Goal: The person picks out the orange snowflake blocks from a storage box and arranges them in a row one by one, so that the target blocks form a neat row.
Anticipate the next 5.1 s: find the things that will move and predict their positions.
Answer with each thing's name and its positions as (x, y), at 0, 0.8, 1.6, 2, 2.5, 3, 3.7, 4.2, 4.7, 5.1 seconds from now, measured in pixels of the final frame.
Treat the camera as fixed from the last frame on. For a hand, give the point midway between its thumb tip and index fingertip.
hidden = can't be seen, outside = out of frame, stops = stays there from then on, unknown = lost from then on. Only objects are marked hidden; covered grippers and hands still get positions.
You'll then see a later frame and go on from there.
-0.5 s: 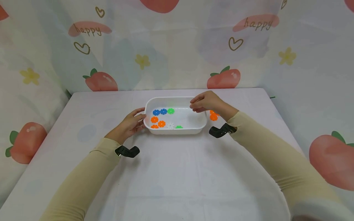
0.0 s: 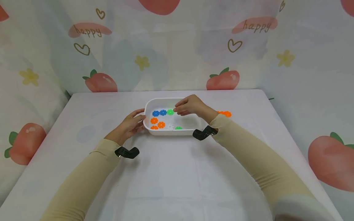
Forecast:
right hand: (181, 108) (168, 118) (167, 122) (167, 123) (167, 124) (167, 124) (167, 123) (167, 121) stops

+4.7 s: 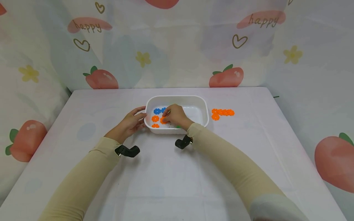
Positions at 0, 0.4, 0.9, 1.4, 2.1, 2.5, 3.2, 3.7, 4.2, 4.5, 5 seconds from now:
orange snowflake block: (163, 121) (163, 120) (166, 118) (171, 117) (177, 116) (180, 115) (184, 115) (189, 114) (199, 112) (206, 113) (216, 113)
right hand: (169, 118) (169, 118) (172, 116) (178, 115) (184, 114) (187, 114) (191, 113) (197, 113) (206, 111) (214, 111) (223, 110)

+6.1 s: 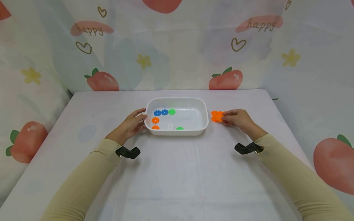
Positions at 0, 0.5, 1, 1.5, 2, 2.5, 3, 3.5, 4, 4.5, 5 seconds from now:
right hand: (228, 116) (228, 116) (229, 117) (229, 117) (222, 108) (193, 104) (171, 115) (164, 125) stops

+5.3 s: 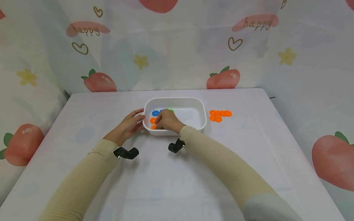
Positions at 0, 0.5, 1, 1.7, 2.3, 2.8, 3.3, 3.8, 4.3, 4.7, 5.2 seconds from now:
orange snowflake block: (154, 127) (154, 126) (158, 125) (172, 121) (179, 118) (186, 115) (194, 112) (202, 109) (212, 110) (218, 113) (220, 115)
right hand: (162, 126) (162, 125) (166, 122) (179, 119) (186, 116) (193, 114) (202, 111) (210, 107) (219, 108) (225, 110) (229, 113)

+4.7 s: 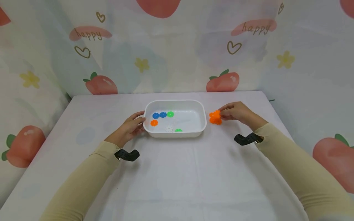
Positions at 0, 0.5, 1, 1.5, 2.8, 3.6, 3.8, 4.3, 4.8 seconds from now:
orange snowflake block: (217, 115) (220, 117) (222, 119) (223, 121) stops
right hand: (225, 112) (228, 115) (231, 117) (231, 119) (215, 107) (180, 109) (175, 111) (167, 117) (164, 120)

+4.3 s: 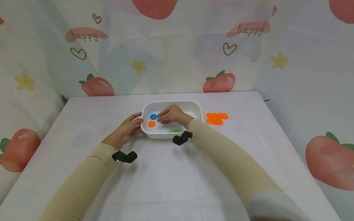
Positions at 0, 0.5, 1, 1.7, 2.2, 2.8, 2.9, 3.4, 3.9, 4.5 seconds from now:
orange snowflake block: (152, 124) (152, 124) (151, 124) (151, 124) (152, 125) (152, 124) (152, 124) (153, 123) (156, 121) (160, 118)
right hand: (165, 118) (161, 121) (159, 123) (159, 124) (159, 125) (160, 123) (160, 123) (160, 122) (163, 119) (168, 117)

